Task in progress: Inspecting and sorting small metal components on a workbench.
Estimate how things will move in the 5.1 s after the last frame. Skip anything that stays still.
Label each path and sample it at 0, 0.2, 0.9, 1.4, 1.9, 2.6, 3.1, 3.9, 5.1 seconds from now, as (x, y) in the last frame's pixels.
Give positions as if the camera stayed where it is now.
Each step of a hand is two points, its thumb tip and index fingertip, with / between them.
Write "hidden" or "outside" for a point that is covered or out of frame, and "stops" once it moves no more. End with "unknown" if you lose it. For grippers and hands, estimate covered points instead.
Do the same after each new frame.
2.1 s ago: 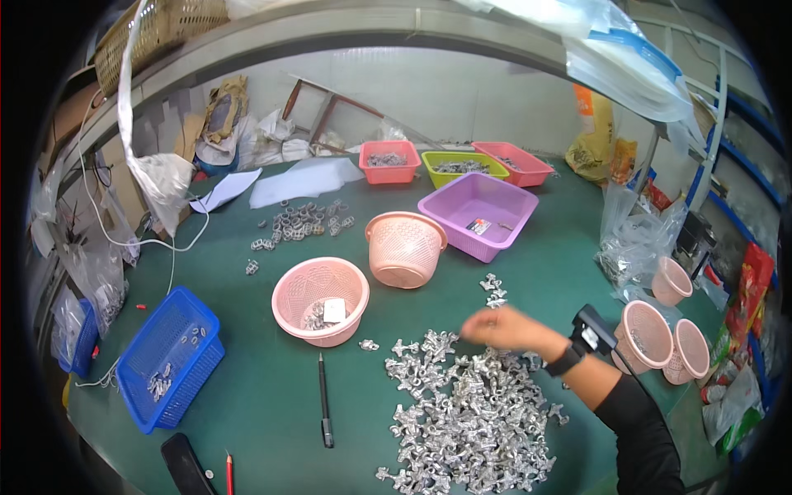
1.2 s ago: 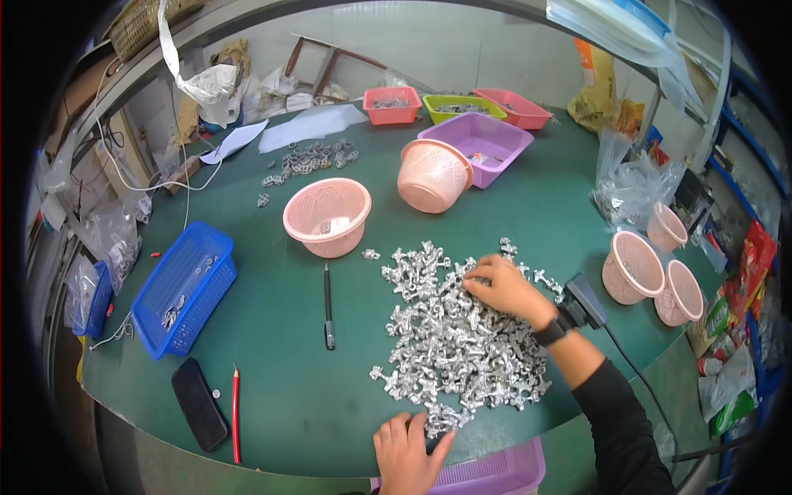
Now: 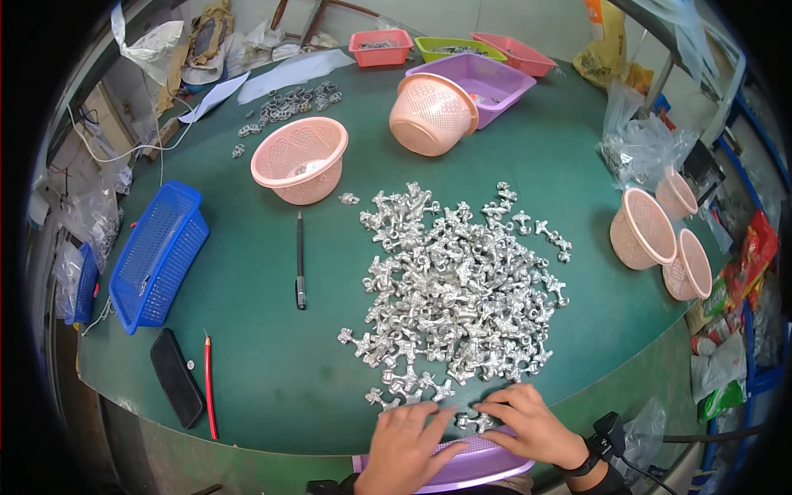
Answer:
silver poodle-shaped metal piece: (474, 422) (479, 425) (469, 434) (472, 425) (479, 428) (468, 432) (472, 433) (471, 433) (462, 432)
left hand: (462, 444)/(454, 412) (470, 440)/(470, 408) (458, 445)/(457, 419) (469, 444)/(466, 417) (469, 438)/(460, 428) (464, 441)/(473, 413) (456, 437)/(467, 416) (452, 436)/(463, 418) (438, 437)/(473, 413)
right hand: (490, 433)/(482, 408) (485, 436)/(480, 419) (472, 452)/(475, 426) (482, 444)/(490, 436) (484, 449)/(484, 433) (479, 459)/(492, 436) (481, 460)/(496, 431) (479, 459)/(489, 430) (483, 458)/(484, 461)

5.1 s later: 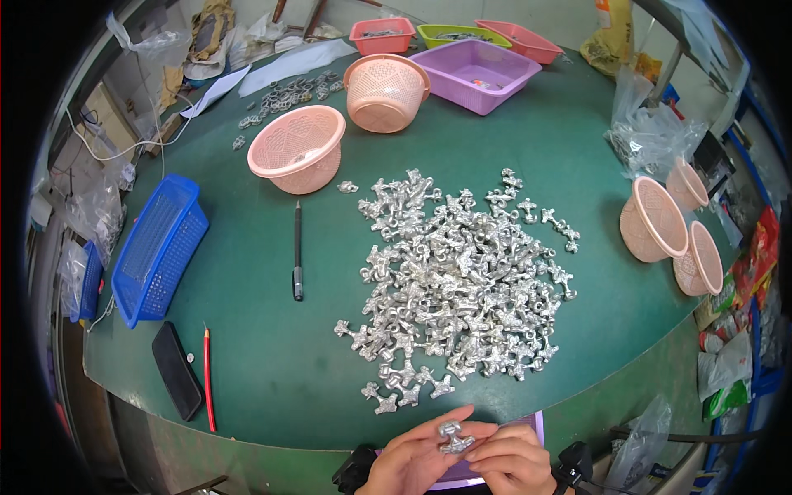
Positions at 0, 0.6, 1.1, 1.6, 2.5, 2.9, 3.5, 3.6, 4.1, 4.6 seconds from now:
silver poodle-shaped metal piece: (454, 438) (450, 438) (376, 442) (382, 435) (414, 424) (345, 409) (250, 353) stops
silver poodle-shaped metal piece: (436, 382) (436, 382) (436, 382) (446, 389) (461, 403) (461, 402) (463, 401) (440, 420) (428, 446) (469, 422)
left hand: (434, 438)/(472, 412) (435, 433)/(465, 413) (393, 445)/(395, 422) (402, 436)/(402, 413) (399, 409)/(422, 387) (347, 421)/(343, 385) (320, 399)/(304, 370) (381, 435)/(375, 413) (432, 455)/(441, 441) (388, 405)/(364, 376)
right hand: (482, 459)/(482, 463) (497, 447)/(495, 450) (466, 416)/(469, 400) (464, 395)/(466, 383) (483, 406)/(471, 395) (482, 405)/(471, 392) (480, 409)/(476, 400) (460, 433)/(459, 419) (452, 454)/(455, 433) (476, 425)/(474, 413)

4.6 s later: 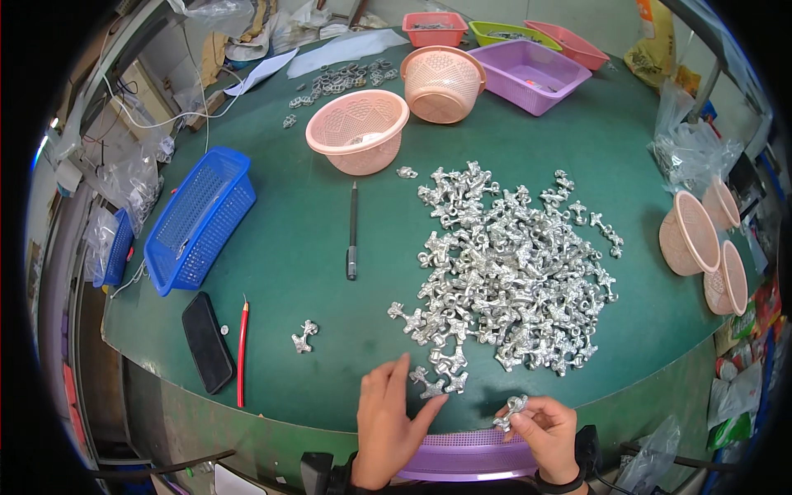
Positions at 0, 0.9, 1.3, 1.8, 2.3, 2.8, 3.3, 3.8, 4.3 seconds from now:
silver poodle-shaped metal piece: (510, 413) (516, 404) (510, 397) (488, 421) (488, 426) (489, 426) (490, 425) (490, 414) (483, 423)
silver poodle-shaped metal piece: (428, 384) (311, 334) stops
left hand: (427, 392)/(408, 361) (430, 388)/(417, 359) (450, 413)/(448, 388) (478, 424)/(474, 404) (468, 418)/(473, 405) (468, 415)/(476, 404) (466, 415)/(474, 401) (485, 434)/(484, 394) (469, 421)/(493, 397)
right hand: (512, 418)/(510, 405) (519, 409)/(519, 397) (517, 413)/(514, 393) (491, 443)/(490, 414) (496, 449)/(492, 419) (493, 456)/(492, 420) (493, 455)/(492, 420) (488, 450)/(501, 424) (520, 428)/(523, 417)

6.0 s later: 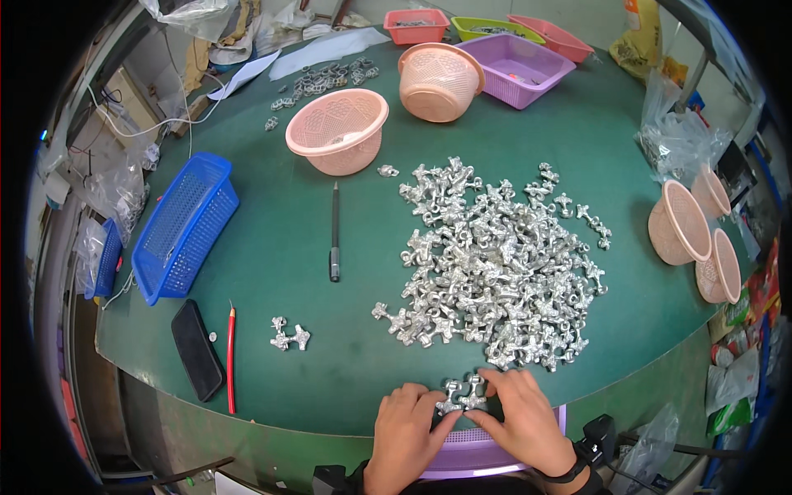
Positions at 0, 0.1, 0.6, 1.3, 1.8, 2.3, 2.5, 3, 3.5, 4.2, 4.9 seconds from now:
silver poodle-shaped metal piece: (449, 397) (448, 398) (449, 400) (441, 405) (456, 419) (458, 419) (455, 418) (458, 420) (459, 456) hidden hidden
silver poodle-shaped metal piece: (473, 394) (474, 397) (481, 399) (481, 407) (494, 409) (494, 411) (492, 410) (494, 410) hidden hidden hidden
silver poodle-shaped metal piece: hidden hidden hidden hidden hidden hidden hidden hidden hidden (572, 368) (541, 386)
silver poodle-shaped metal piece: hidden hidden hidden hidden hidden hidden hidden hidden hidden (496, 378) (484, 419)
left hand: (452, 415)/(439, 398) (454, 415)/(440, 403) (461, 418)/(440, 404) (440, 423)/(437, 413) (455, 439)/(459, 417) (461, 447)/(463, 417) (459, 447)/(459, 415) (462, 446)/(462, 416) (445, 470)/(449, 444) (487, 389)/(476, 382) (447, 397)/(433, 389)
right hand: (477, 414)/(487, 378) (476, 416)/(488, 377) (477, 423)/(490, 380) (493, 418)/(484, 388) (505, 428)/(497, 392) (505, 436)/(495, 395) (503, 437)/(493, 395) (504, 437)/(494, 396) (523, 434)/(516, 403) (553, 378)/(578, 367) (547, 398)/(543, 370)

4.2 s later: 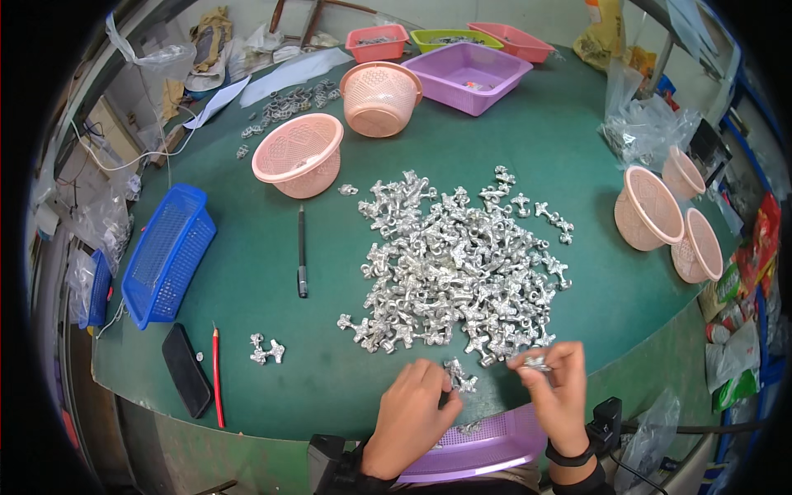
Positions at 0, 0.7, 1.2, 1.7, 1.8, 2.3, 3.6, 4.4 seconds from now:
silver poodle-shaped metal piece: (536, 364) (508, 384) (449, 414) (469, 402) (463, 405) (468, 405) stops
silver poodle-shaped metal piece: hidden (423, 392) (414, 385) (434, 407) (437, 412) stops
silver poodle-shaped metal piece: (462, 379) (445, 409) stops
left hand: (455, 391)/(442, 383) (416, 400)/(401, 393) (416, 395)/(403, 385) (424, 415)/(436, 411) (424, 417)/(437, 413) (432, 433)/(437, 411) (437, 441)/(432, 414) (445, 442)/(440, 412)
right hand: (518, 375)/(542, 362) (515, 396)/(509, 368) (462, 429)/(445, 413) (477, 412)/(464, 398) (474, 413)/(462, 399) (487, 414)/(469, 398) (480, 432)/(468, 398) (480, 435)/(473, 401)

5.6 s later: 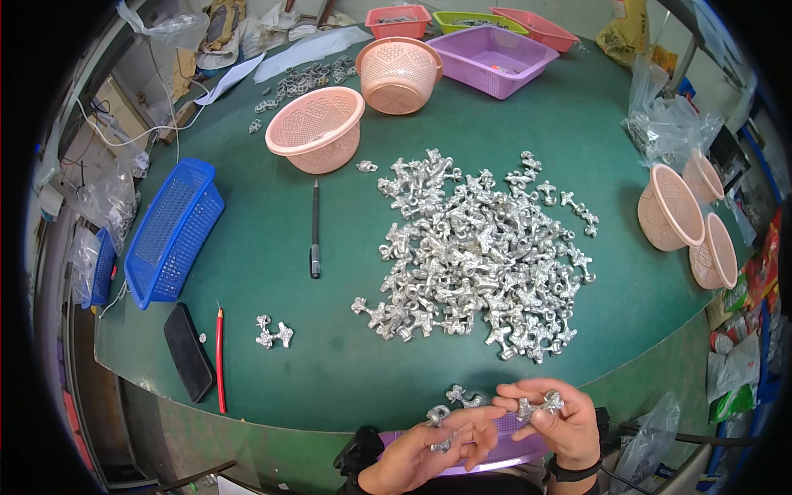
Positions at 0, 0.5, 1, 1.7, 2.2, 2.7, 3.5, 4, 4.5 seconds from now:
silver poodle-shaped metal piece: (541, 406) (557, 397) (516, 415) (508, 415) hidden hidden hidden hidden hidden
silver poodle-shaped metal piece: (463, 397) (463, 397) (463, 397) (463, 397) (463, 397) (461, 387) (468, 407) (485, 428) (480, 426)
silver poodle-shaped metal piece: hidden hidden hidden hidden hidden (518, 377) (537, 391) (510, 427) (503, 424)
left hand: (452, 428)/(494, 420) (451, 410)/(481, 381) (443, 401)/(495, 388) unknown
right hand: (535, 409)/(522, 378) (543, 408)/(539, 375) (530, 394)/(489, 378) (546, 389)/(489, 377) (554, 383)/(560, 355) (523, 397)/(527, 379) (530, 412)/(541, 388) (522, 419)/(507, 399) (523, 410)/(502, 394)

